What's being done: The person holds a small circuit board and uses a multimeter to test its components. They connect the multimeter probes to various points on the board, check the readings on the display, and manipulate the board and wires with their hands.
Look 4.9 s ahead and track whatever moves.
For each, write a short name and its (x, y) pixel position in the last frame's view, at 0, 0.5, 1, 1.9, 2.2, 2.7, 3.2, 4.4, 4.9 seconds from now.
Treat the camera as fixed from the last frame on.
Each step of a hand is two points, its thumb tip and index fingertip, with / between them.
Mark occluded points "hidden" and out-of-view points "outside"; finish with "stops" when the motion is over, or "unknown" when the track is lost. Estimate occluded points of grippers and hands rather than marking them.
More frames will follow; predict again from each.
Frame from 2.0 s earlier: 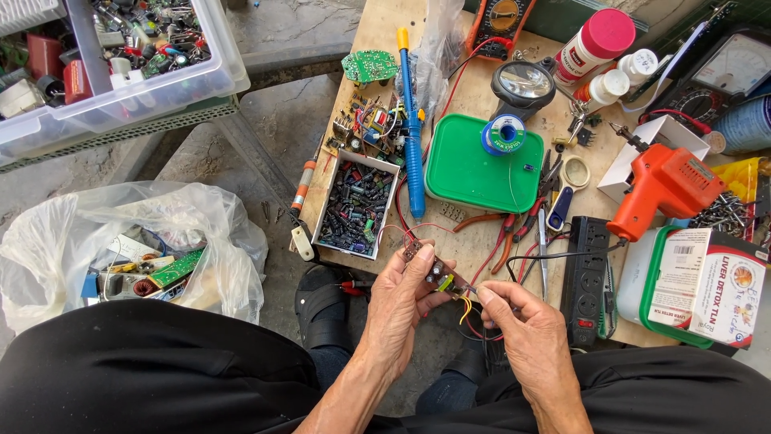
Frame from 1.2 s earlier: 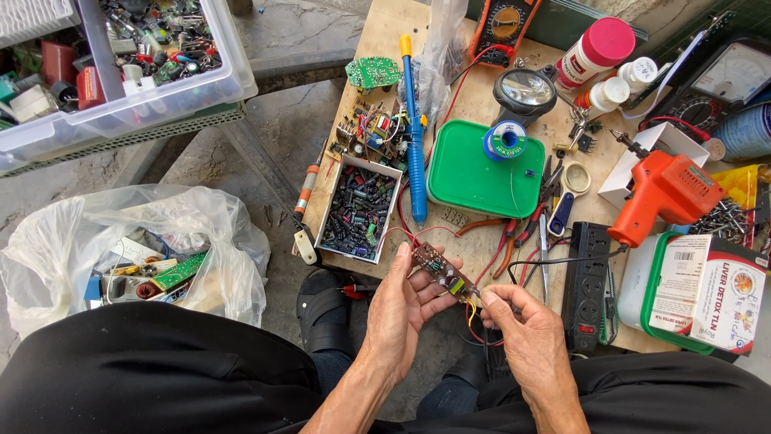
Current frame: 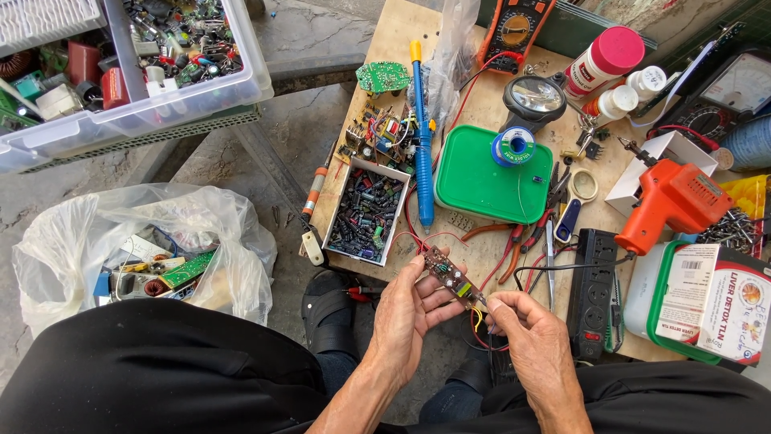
left hand: (416, 261)/(444, 252) (415, 262)/(447, 251) (413, 263)/(445, 252) (419, 261)/(444, 258) (420, 261)/(442, 263) (422, 259)/(446, 265) (425, 257)/(445, 268) (440, 269)/(452, 267) (444, 272)/(455, 262)
right hand: (494, 306)/(484, 305) (493, 306)/(484, 305) (492, 306)/(483, 304) (492, 304)/(483, 302) (491, 304)/(483, 303) (490, 303)/(482, 303) (490, 305)/(481, 304) (462, 317)/(476, 281) (463, 315)/(476, 280)

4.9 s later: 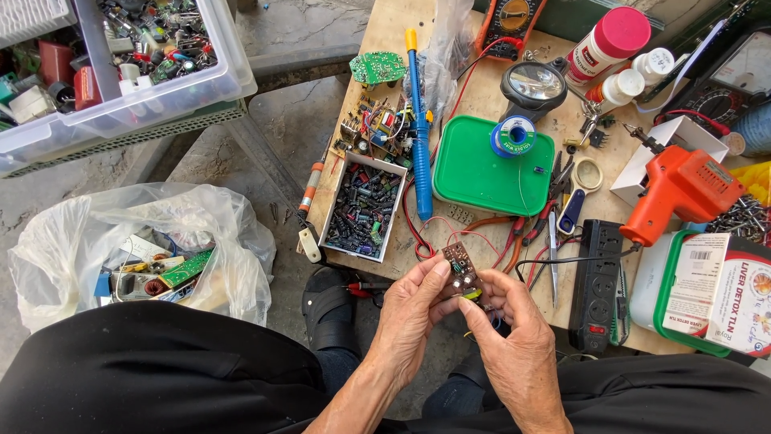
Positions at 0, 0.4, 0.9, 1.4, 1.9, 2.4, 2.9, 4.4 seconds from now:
left hand: (444, 269)/(456, 257) (442, 268)/(459, 256) (446, 275)/(456, 259) (441, 275)/(447, 265) (431, 267)/(449, 265) (435, 267)/(450, 263) (435, 268)/(450, 263) (457, 286)/(452, 255)

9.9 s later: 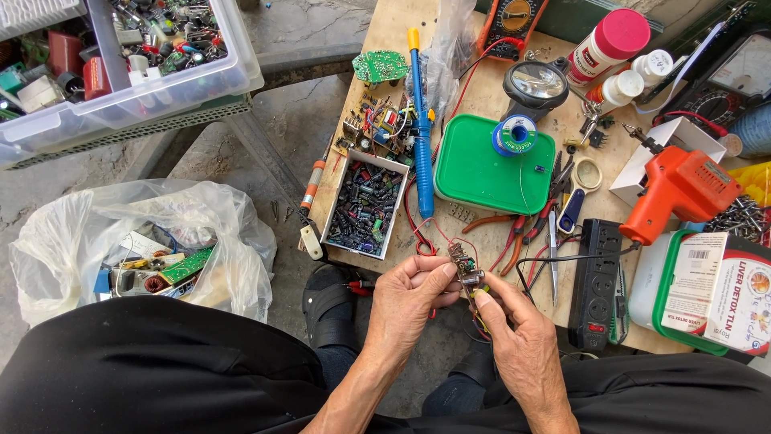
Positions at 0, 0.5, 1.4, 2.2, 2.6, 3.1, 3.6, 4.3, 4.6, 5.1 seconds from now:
left hand: (449, 272)/(453, 265) (446, 271)/(450, 265) (440, 272)/(443, 265) (441, 267)/(450, 262) (452, 275)/(451, 261) (447, 271)/(454, 258) (453, 278)/(455, 254) (455, 283)/(460, 255) (455, 284)/(460, 259) (464, 287)/(457, 265)
right hand: (481, 303)/(480, 278) (476, 306)/(485, 269) (474, 308)/(481, 269) (465, 309)/(474, 274) stops

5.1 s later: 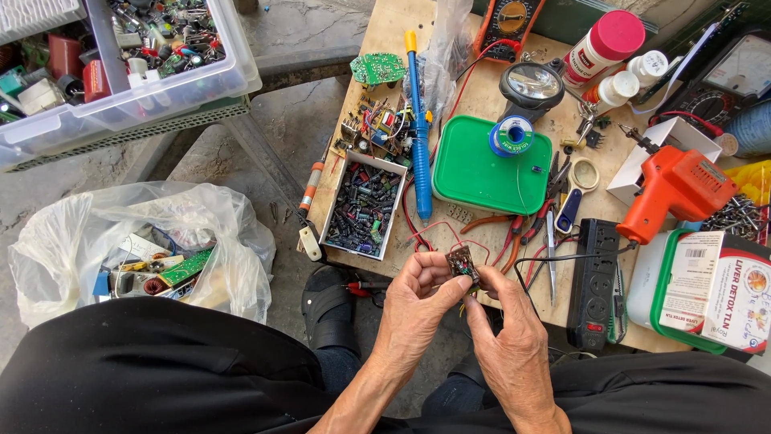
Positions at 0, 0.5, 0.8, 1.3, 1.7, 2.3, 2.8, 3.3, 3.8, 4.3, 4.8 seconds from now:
small brown circuit board with wires: (465, 271) (466, 273) (467, 272) (466, 272) (465, 270) (465, 269) (463, 271) (467, 287) (458, 302) stops
left hand: (463, 287)/(456, 265) (463, 289)/(457, 265) (463, 286)/(458, 263) (460, 284)/(455, 261) (458, 279)/(458, 253) (457, 277)/(463, 262) (454, 277)/(463, 263) (454, 276)/(474, 265) (457, 279)/(472, 283) (453, 278)/(457, 295) (454, 281)/(454, 297)
right hand: (465, 306)/(479, 267) (467, 307)/(483, 269) (467, 307)/(484, 269) (468, 307)/(483, 267) (467, 309)/(477, 268) (468, 307)/(480, 268) (467, 308)/(477, 273) (540, 291)/(541, 279) (481, 317)/(483, 282) (472, 324)/(475, 289) (471, 325)/(475, 292)

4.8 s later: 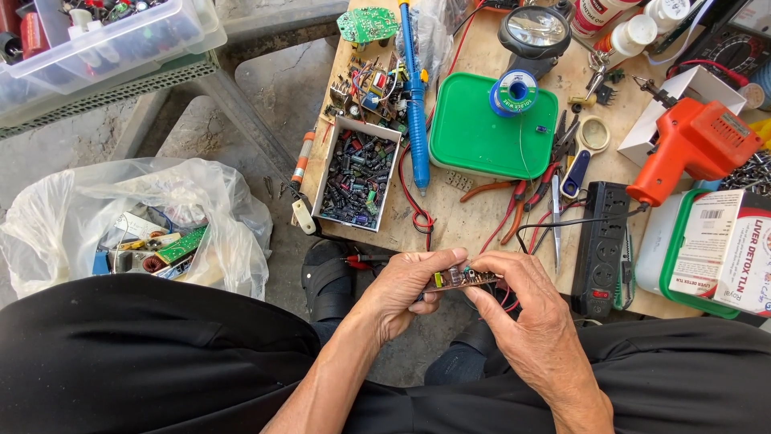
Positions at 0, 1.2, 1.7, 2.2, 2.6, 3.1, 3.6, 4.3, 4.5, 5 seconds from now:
small brown circuit board with wires: (458, 280) (462, 285) (461, 284) (462, 284) (463, 285) (459, 285) (459, 277) (463, 262) stops
left hand: (455, 254)/(455, 271) (461, 259)/(460, 276) (461, 259)/(461, 275) (462, 260)/(459, 278) (462, 261)/(460, 279) (461, 261)/(461, 279) (454, 243)/(459, 263) (436, 248)/(452, 240) (445, 255)/(456, 249) (449, 258)/(458, 246)
right hand: (472, 298)/(475, 265) (475, 302)/(475, 278) (475, 302)/(476, 277) (474, 304)/(477, 280) (476, 304)/(476, 278) (474, 306)/(468, 278) (480, 299)/(480, 266) (479, 293)/(490, 251) stops

